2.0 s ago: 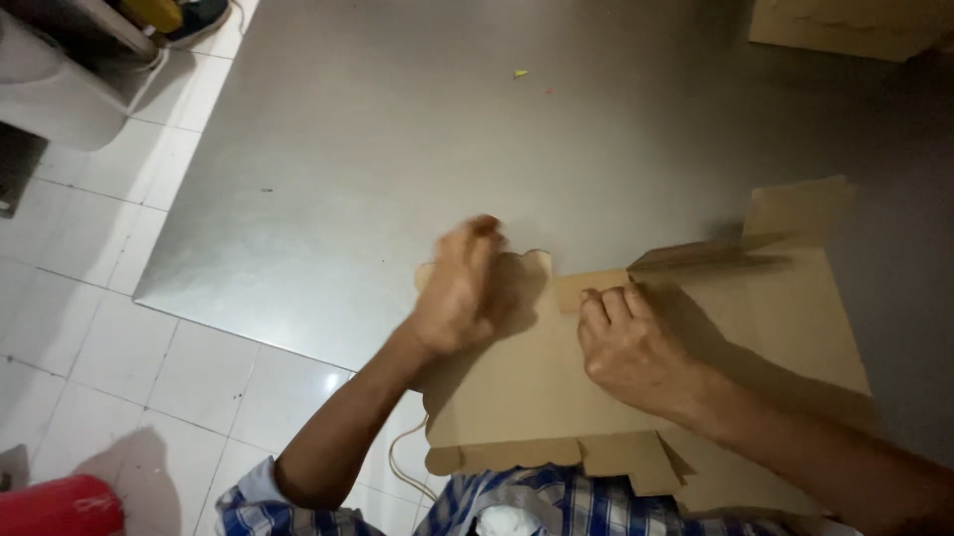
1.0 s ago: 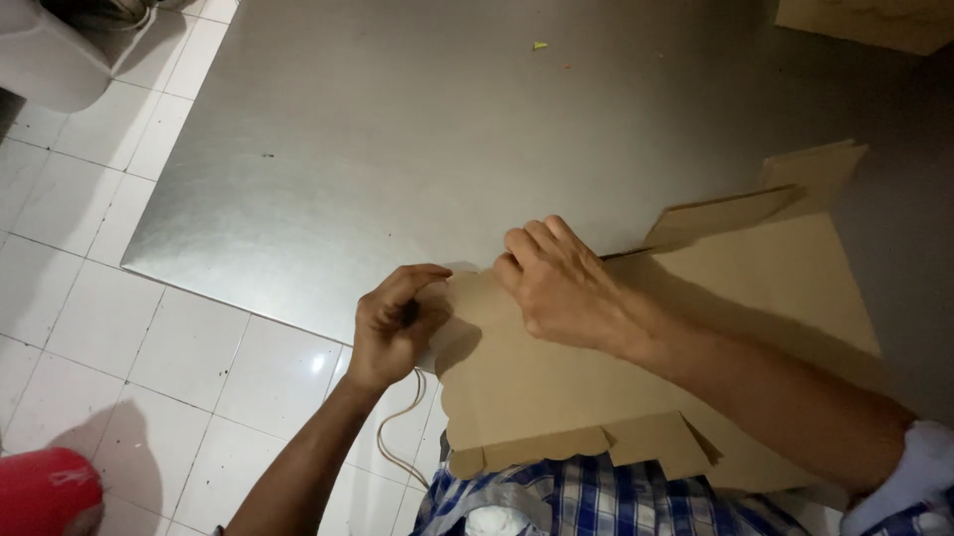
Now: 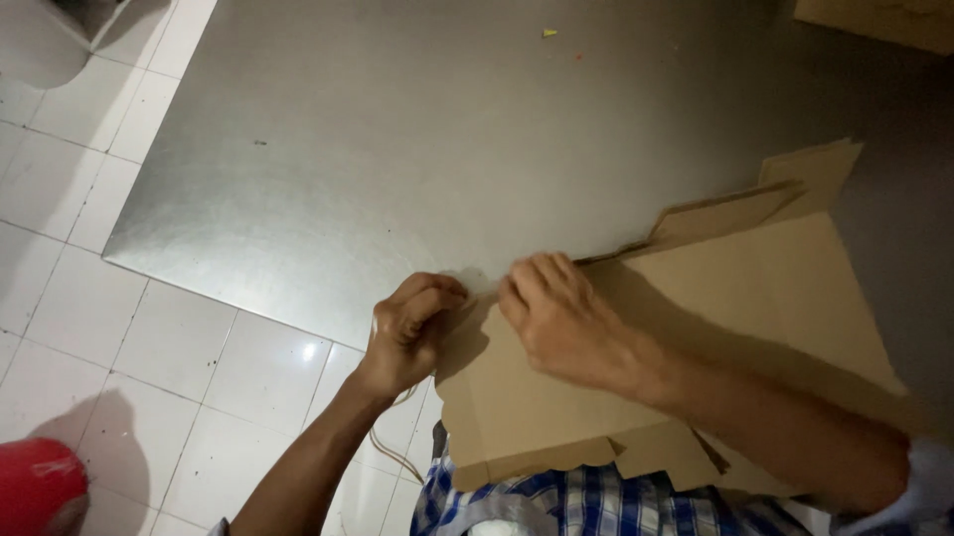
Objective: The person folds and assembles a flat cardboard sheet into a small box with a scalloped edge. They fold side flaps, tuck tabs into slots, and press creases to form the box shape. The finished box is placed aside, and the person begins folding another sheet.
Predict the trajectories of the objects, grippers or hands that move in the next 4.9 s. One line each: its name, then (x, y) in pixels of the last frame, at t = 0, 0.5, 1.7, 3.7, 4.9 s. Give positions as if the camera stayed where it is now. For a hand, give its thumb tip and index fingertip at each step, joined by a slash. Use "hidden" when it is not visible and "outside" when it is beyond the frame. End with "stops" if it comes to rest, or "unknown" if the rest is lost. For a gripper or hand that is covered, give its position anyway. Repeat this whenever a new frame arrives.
scalloped cardboard box sheet: (656, 357) (663, 356) (614, 297) (635, 293) (635, 293)
stack of scalloped cardboard sheets: (656, 357) (663, 356) (614, 297) (635, 293) (635, 293)
left hand: (450, 306)/(466, 308) (457, 331)/(487, 309) (461, 329)/(467, 266) unknown
right hand: (513, 300)/(509, 297) (510, 353)/(514, 323) (747, 378)/(744, 342) unknown

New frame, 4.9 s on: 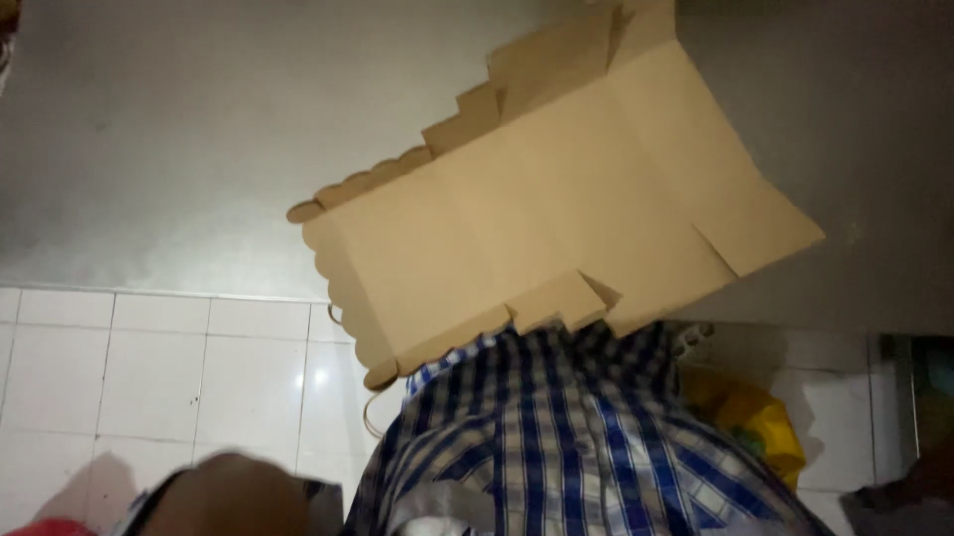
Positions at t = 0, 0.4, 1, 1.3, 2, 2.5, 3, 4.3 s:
scalloped cardboard box sheet: (537, 208) (519, 198) (508, 198) (511, 201) (437, 121) (538, 88) (529, 110) (480, 133)
stack of scalloped cardboard sheets: (537, 208) (520, 198) (533, 201) (545, 204) (524, 211) stops

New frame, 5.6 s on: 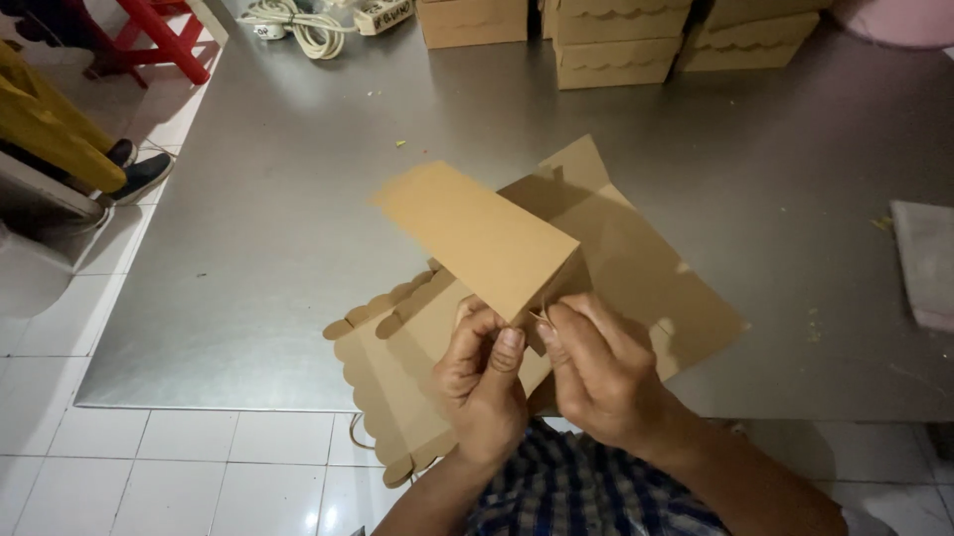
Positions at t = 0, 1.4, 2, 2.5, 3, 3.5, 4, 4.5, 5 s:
scalloped cardboard box sheet: (477, 268) (563, 239) (467, 271) (478, 237) (519, 198) (467, 253) (447, 248) (459, 245) (466, 253)
left hand: (511, 330)/(515, 335) (671, 434)/(649, 430) (512, 255)/(516, 287) (499, 208)/(488, 209) (602, 276)/(570, 313) (577, 305)/(559, 367) (605, 405)/(599, 385) (562, 345)/(564, 391) (584, 376)/(571, 404)
right hand: (548, 325)/(546, 317) (753, 358)/(914, 169) (621, 342)/(597, 322) (622, 411)/(624, 397) (614, 350)/(644, 290) (603, 366)/(591, 311) (615, 343)/(627, 327) (595, 360)/(600, 359) (603, 371)/(613, 376)

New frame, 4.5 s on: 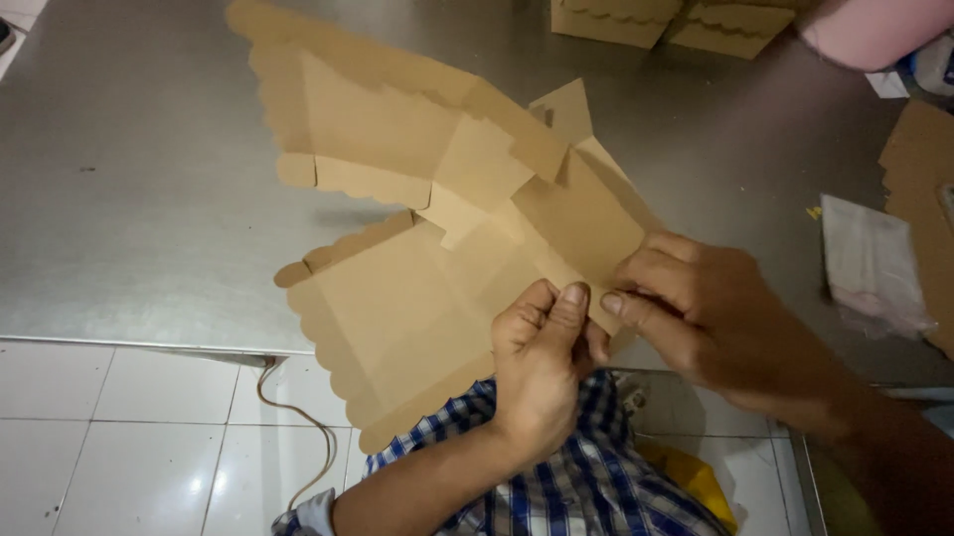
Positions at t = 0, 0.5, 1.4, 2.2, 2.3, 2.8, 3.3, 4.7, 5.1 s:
scalloped cardboard box sheet: (477, 164) (486, 174) (504, 165) (512, 160) (511, 161) (516, 164) (530, 159) (635, 191) (642, 185)
left hand: (581, 285)/(577, 332) (599, 319)/(584, 346) (609, 328)/(600, 342) (606, 314)/(597, 344) (606, 311)/(599, 336) (612, 317)/(597, 342) (597, 311)/(579, 341) (595, 302)/(580, 323) (574, 294)/(557, 318)
right hand: (616, 301)/(615, 302) (627, 312)/(631, 319) (636, 315)/(627, 319) (642, 314)/(632, 321) (641, 314)/(653, 327) (640, 296)/(653, 316) (641, 342)/(630, 333) (654, 345)/(610, 335) (620, 327)/(610, 309)

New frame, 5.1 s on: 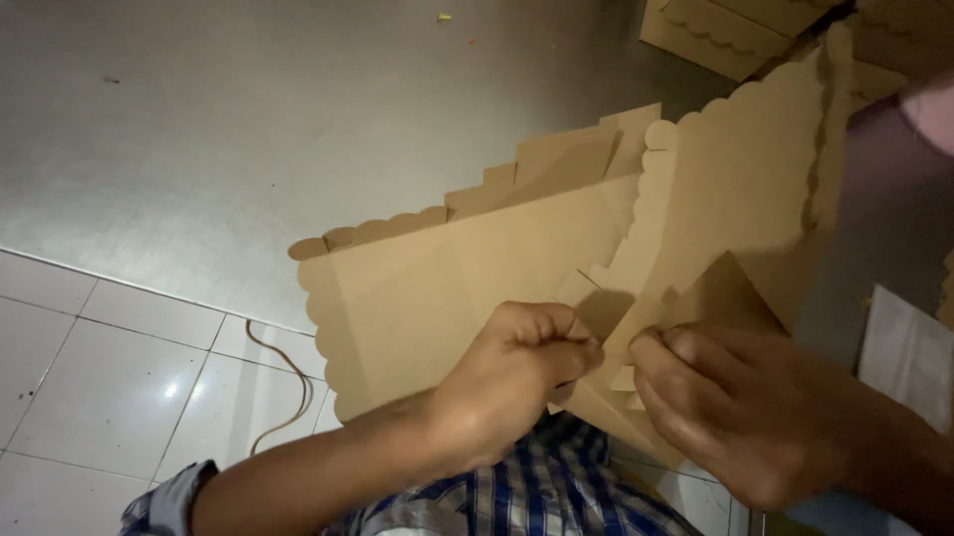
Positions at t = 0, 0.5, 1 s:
scalloped cardboard box sheet: (715, 261) (720, 269) (776, 258)
left hand: (603, 350)/(579, 374) (589, 357)/(590, 385) (607, 325)/(607, 339)
right hand: (652, 415)/(642, 386) (616, 452)/(628, 368) (670, 347)/(681, 319)

